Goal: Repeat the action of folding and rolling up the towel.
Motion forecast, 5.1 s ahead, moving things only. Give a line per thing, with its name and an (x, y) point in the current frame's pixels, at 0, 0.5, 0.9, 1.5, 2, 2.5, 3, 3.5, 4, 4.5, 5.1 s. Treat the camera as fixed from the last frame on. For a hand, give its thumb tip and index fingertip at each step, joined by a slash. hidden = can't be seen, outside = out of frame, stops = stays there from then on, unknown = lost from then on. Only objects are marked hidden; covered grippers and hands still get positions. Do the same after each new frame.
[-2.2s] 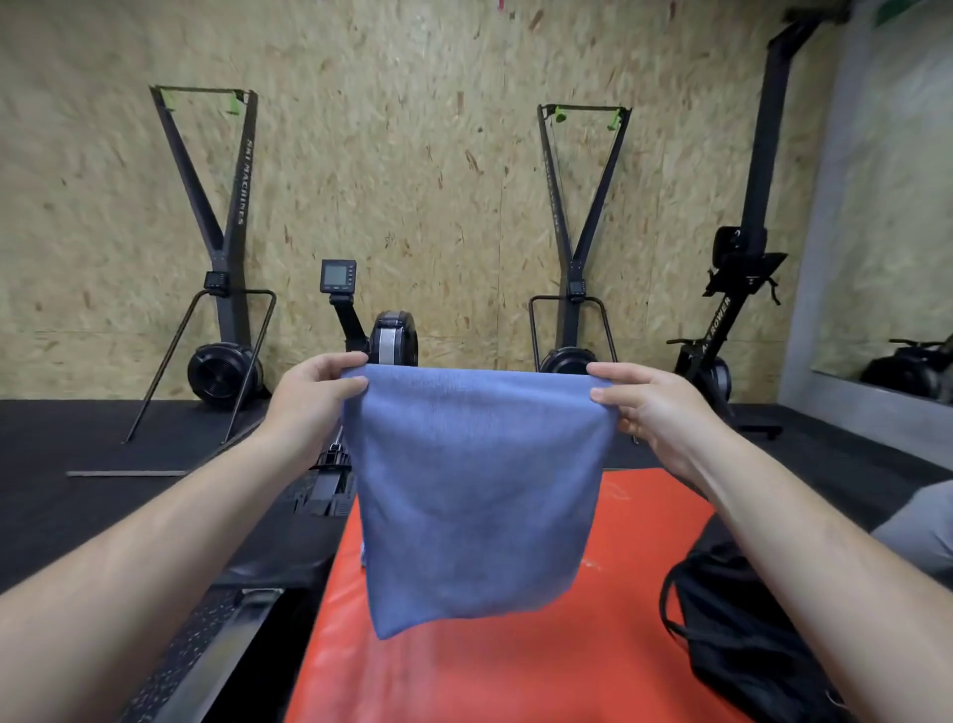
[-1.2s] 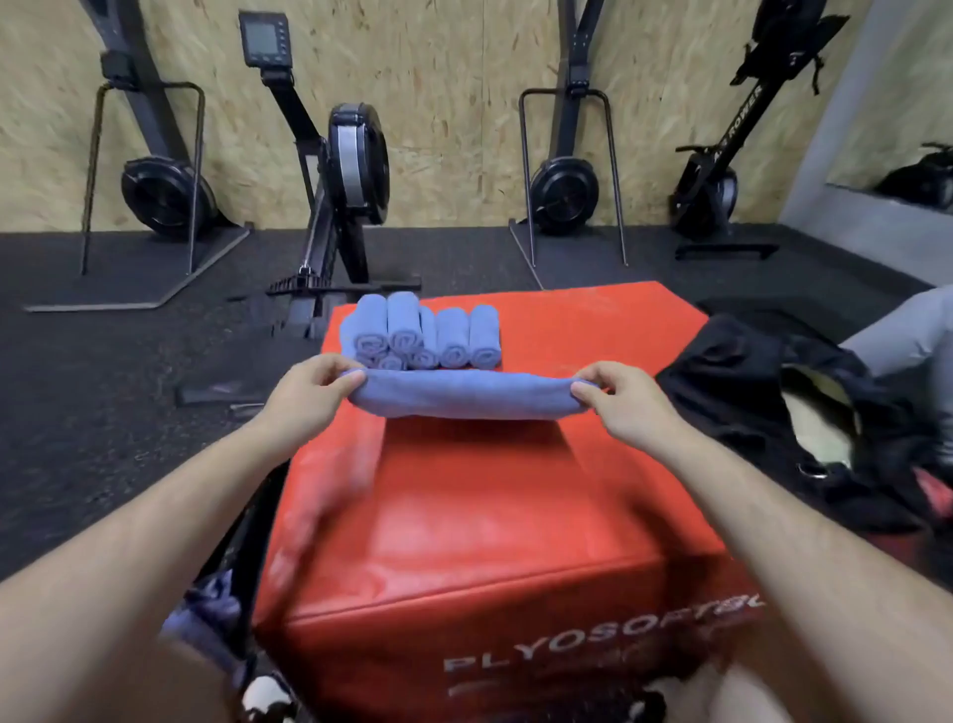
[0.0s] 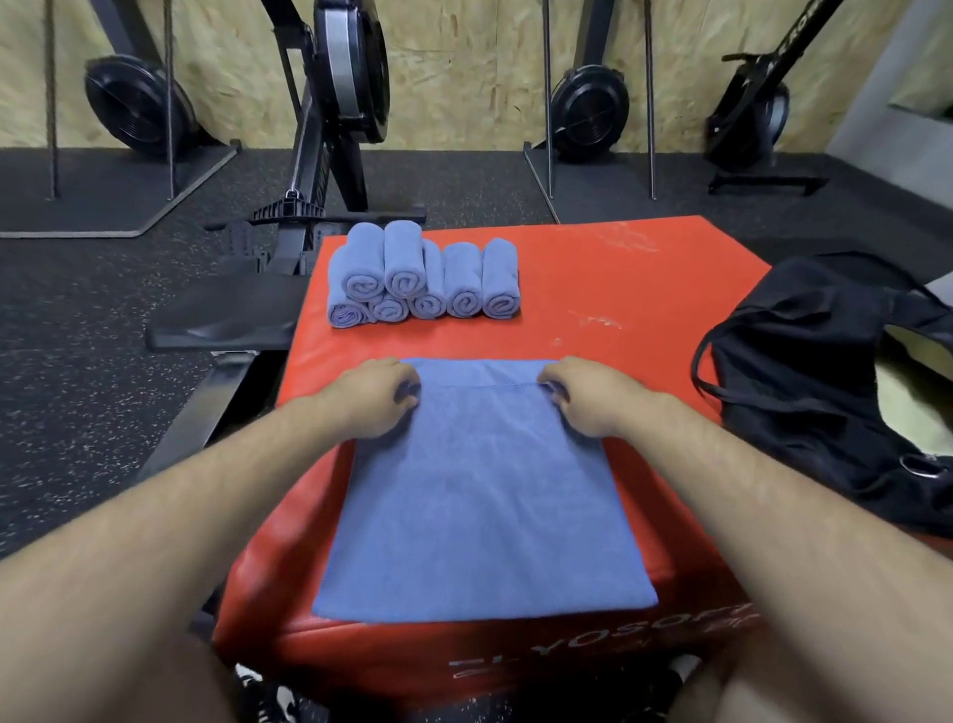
blue microfiber towel: (479, 484) (480, 486) (478, 471) (478, 457) (476, 451) (467, 329) (468, 353) (474, 481) (476, 450) (473, 429) (472, 422)
left hand: (411, 402)/(412, 389) (389, 368)/(385, 372) (393, 349)/(388, 351) (389, 343)/(384, 346) (352, 340)/(356, 332) (301, 187)/(299, 188) (335, 341)/(329, 342) (341, 482)/(337, 484) (365, 398)/(358, 405) (370, 381)/(371, 387) (468, 417)/(470, 382)
right hand: (557, 396)/(546, 390) (562, 379)/(565, 369) (557, 355)/(563, 358) (566, 337)/(567, 337) (607, 344)/(597, 342) (642, 188)/(632, 190) (622, 342)/(610, 341) (624, 487)/(617, 482) (591, 405)/(585, 405) (580, 380)/(569, 383) (476, 410)/(476, 378)

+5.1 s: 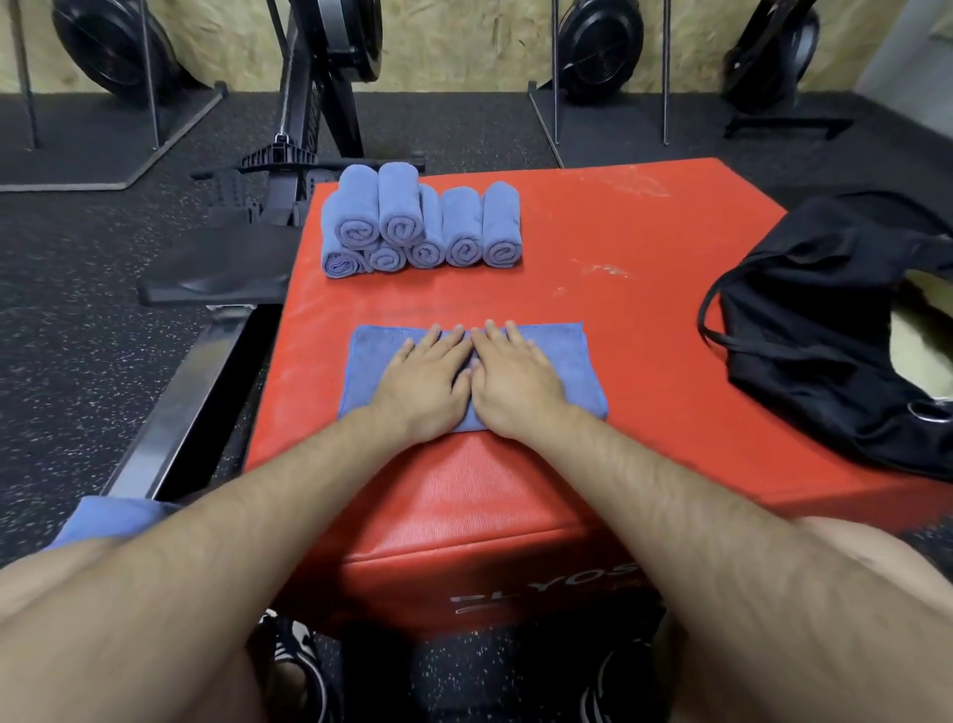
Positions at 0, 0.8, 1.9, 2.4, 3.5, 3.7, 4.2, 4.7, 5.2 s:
blue microfiber towel: (472, 373) (466, 378) (480, 390) (479, 384) (474, 383) (473, 381) (473, 380) (475, 385) (474, 402)
left hand: (469, 367)/(470, 332) (425, 360)/(435, 328) (455, 495)/(452, 468) (426, 466)/(434, 442) (421, 416)/(426, 409) (419, 409)/(425, 409) (424, 430)/(434, 401) (422, 399)/(442, 396) (433, 400)/(436, 391)
right hand: (476, 360)/(476, 328) (509, 366)/(510, 345) (517, 497)/(514, 464) (533, 450)/(517, 433) (550, 430)/(529, 414) (547, 417)/(522, 412) (540, 430)/(520, 406) (544, 403)/(517, 399) (525, 412)/(513, 395)

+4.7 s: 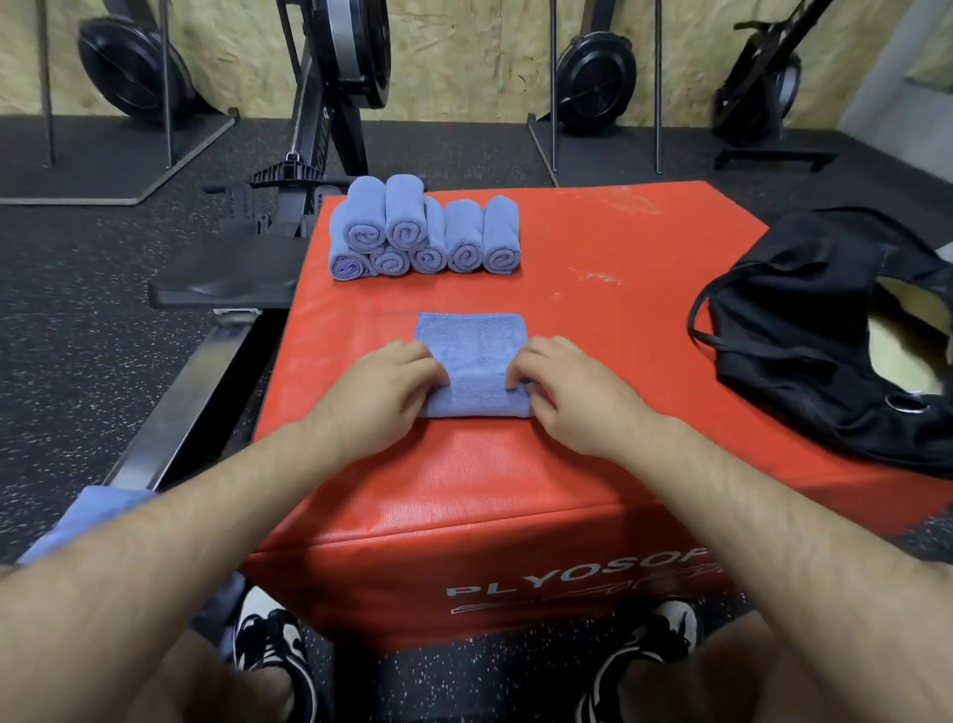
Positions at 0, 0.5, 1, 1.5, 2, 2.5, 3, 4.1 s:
blue microfiber towel: (475, 373) (473, 391) (476, 365) (480, 341) (468, 301) (444, 238) (450, 222) (459, 156)
left hand: (424, 384)/(443, 384) (434, 388)/(437, 379) (459, 382)/(453, 354) (469, 334)/(471, 318) (457, 319)/(445, 281) (412, 238)/(403, 215) (418, 230)/(398, 212) (444, 175)/(437, 165)
right hand: (540, 391)/(514, 386) (522, 400)/(510, 384) (503, 380)/(498, 353) (496, 328)/(490, 314) (487, 313)/(498, 271) (485, 248)/(490, 210) (477, 252)/(479, 207) (458, 173)/(466, 165)

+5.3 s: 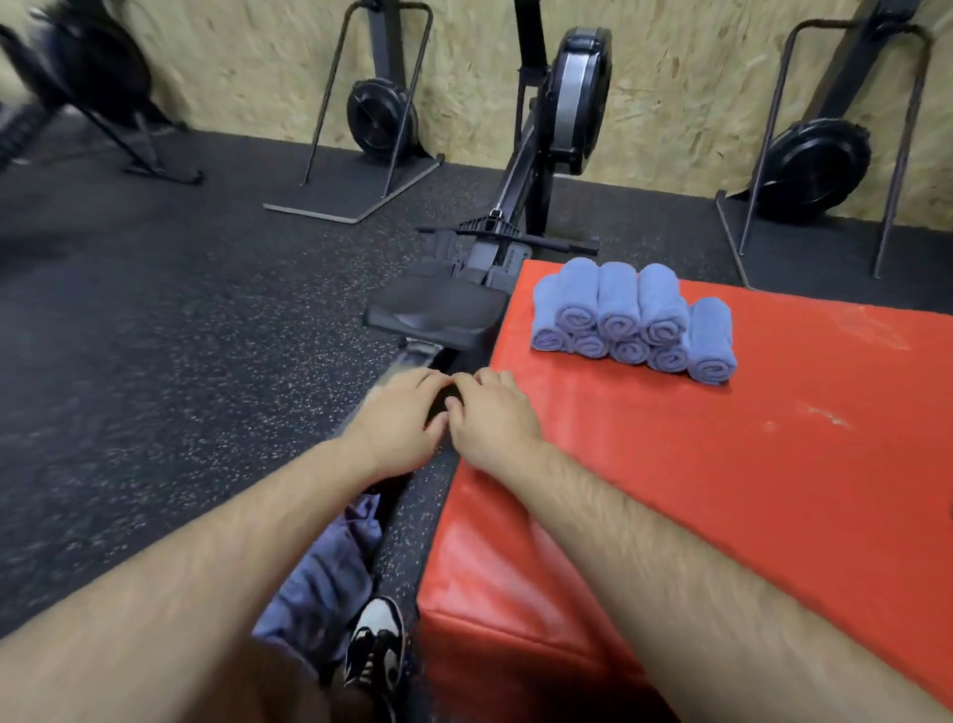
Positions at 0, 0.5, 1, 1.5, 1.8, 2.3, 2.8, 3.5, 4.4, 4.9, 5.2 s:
blue microfiber towel: (320, 584) (320, 584) (291, 605) (315, 557) (331, 519) (318, 554) (306, 569) (326, 420) (639, 375) (666, 368) (704, 371)
left hand: (447, 413)/(451, 380) (322, 508)/(334, 455) (274, 531)/(281, 509) (286, 484)/(284, 472) (285, 442)/(277, 447) (248, 556)/(244, 505) (254, 516)/(243, 519) (241, 357)/(248, 356) (589, 241)/(589, 249) (610, 243)/(605, 223) (618, 241)/(606, 245)
right hand: (452, 398)/(459, 383) (330, 485)/(344, 464) (278, 520)/(294, 511) (312, 446)/(322, 448) (331, 424)/(330, 424) (301, 508)/(292, 510) (255, 520)/(261, 527) (354, 308)/(367, 334) (865, 330)/(834, 320) (941, 311)/(923, 251) outside

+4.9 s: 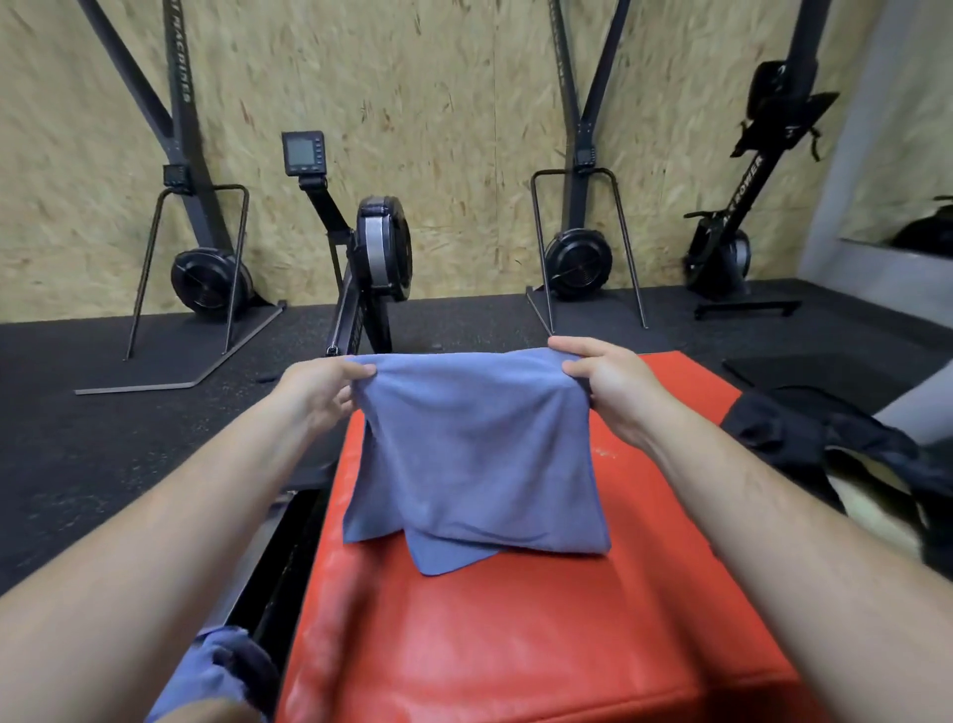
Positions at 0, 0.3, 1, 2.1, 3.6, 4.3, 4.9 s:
blue microfiber towel: (476, 450) (496, 446) (460, 396) (458, 451) (486, 544) (487, 555) (489, 615)
left hand: (375, 379)/(369, 365) (381, 376)/(371, 382) (342, 286)/(347, 258) (293, 301)/(290, 267) (394, 556)/(387, 580) (479, 582)/(472, 539) (464, 570)/(458, 538)
right hand: (567, 378)/(547, 346) (585, 357)/(560, 313) (592, 280)/(588, 261) (621, 313)/(616, 265) (599, 579)/(601, 596) (514, 587)/(521, 542) (511, 588)/(520, 548)

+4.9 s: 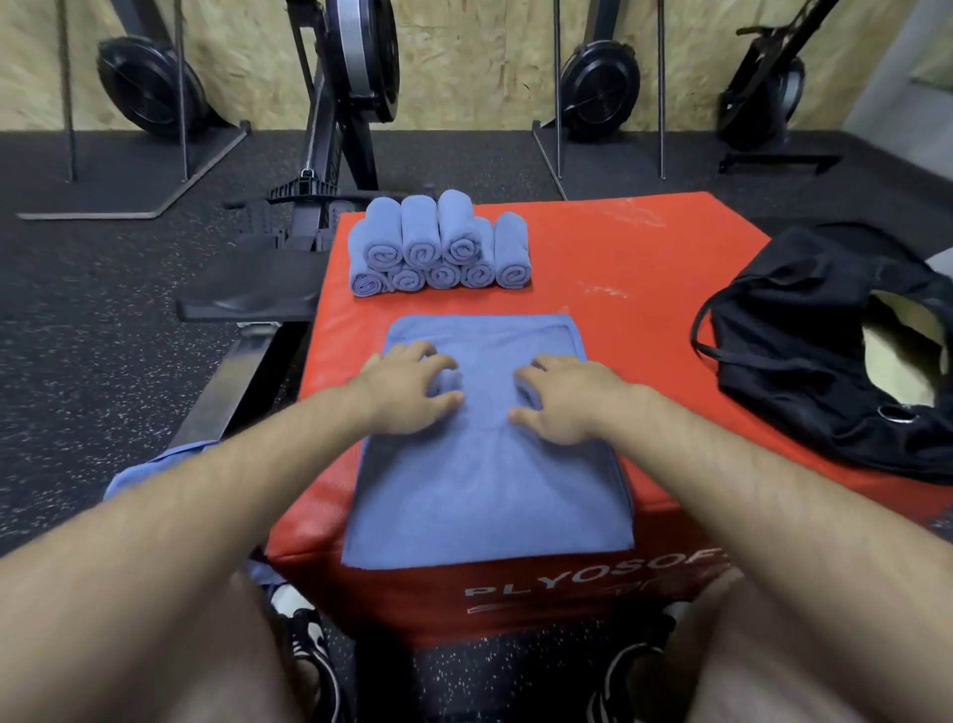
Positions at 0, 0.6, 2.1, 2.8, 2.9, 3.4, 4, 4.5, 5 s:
blue microfiber towel: (485, 435) (487, 450) (487, 407) (487, 375) (483, 348) (482, 206) (486, 317) (490, 247) (491, 390)
left hand: (461, 394)/(455, 365) (417, 344)/(406, 337) (390, 286)/(393, 283) (333, 209)/(340, 208) (322, 168)/(331, 162) (302, 88)/(287, 79) (332, 114)/(326, 109) (357, 223)/(349, 218) (376, 433)/(372, 429)
right hand: (510, 412)/(520, 377) (546, 335)/(553, 333) (579, 294)/(578, 278) (632, 225)/(644, 217) (643, 185)/(654, 176) (694, 83)/(687, 91) (661, 119)/(660, 128) (646, 232)/(644, 233) (623, 444)/(623, 443)

